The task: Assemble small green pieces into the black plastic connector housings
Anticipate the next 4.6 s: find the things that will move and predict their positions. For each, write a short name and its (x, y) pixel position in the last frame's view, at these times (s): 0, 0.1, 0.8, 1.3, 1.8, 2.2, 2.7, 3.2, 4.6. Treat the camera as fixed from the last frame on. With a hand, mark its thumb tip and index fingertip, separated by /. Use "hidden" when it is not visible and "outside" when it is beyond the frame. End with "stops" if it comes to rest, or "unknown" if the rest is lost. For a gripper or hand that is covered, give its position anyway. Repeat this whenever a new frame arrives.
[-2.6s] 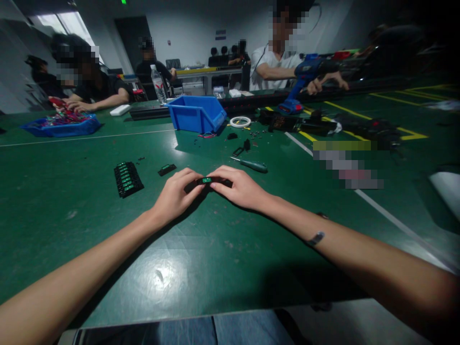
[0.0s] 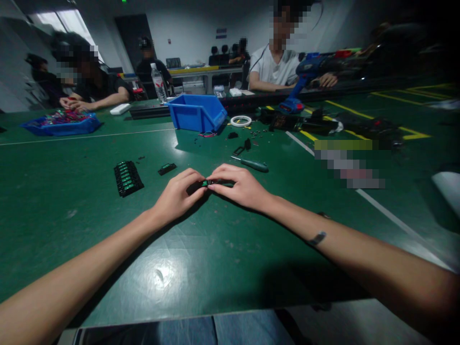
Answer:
right hand: (212, 186)/(206, 182) (212, 187)/(206, 182) (213, 186)/(207, 182) (212, 188)/(205, 183) (212, 188)/(207, 183) (212, 187)/(209, 183) (213, 188)/(209, 185) (213, 188)/(209, 185) (230, 161)/(227, 157)

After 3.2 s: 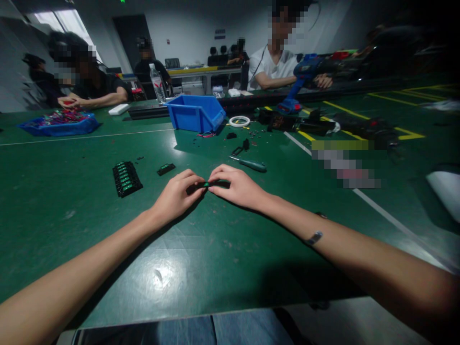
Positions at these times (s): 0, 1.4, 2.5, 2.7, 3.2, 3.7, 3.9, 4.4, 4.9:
thin black rectangular plastic frame: (237, 150) hidden (236, 144) (234, 147) (232, 151) (238, 140) (231, 141) (214, 163) (204, 174)
left hand: (205, 189)/(208, 184) (204, 189)/(208, 184) (204, 189)/(208, 184) (204, 189)/(208, 184) (204, 189)/(207, 184) (204, 190)/(209, 184) (204, 190)/(211, 184) (204, 184)/(205, 172) (204, 183)/(203, 177)
right hand: (212, 189)/(208, 186) (229, 161)/(226, 158) (227, 164)/(231, 163) (228, 164)/(231, 163) (229, 164)/(231, 161) (238, 157)/(233, 148) (237, 155)/(230, 150) (225, 165)/(220, 165) (213, 179)/(208, 173)

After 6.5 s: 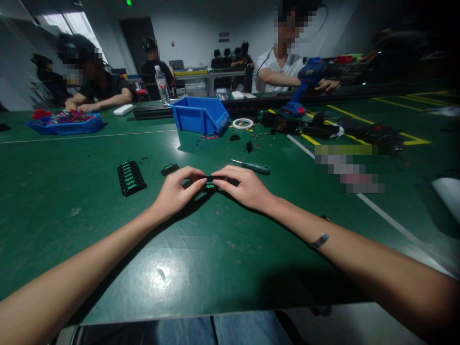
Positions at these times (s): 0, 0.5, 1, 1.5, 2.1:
left hand: (206, 180)/(206, 178) (204, 178)/(201, 189) (204, 178)/(201, 186) (204, 187)/(206, 181) (205, 189)/(205, 184)
right hand: (216, 183)/(210, 179) (217, 178)/(222, 190) (217, 178)/(220, 188) (217, 186)/(213, 180) (217, 188)/(212, 185)

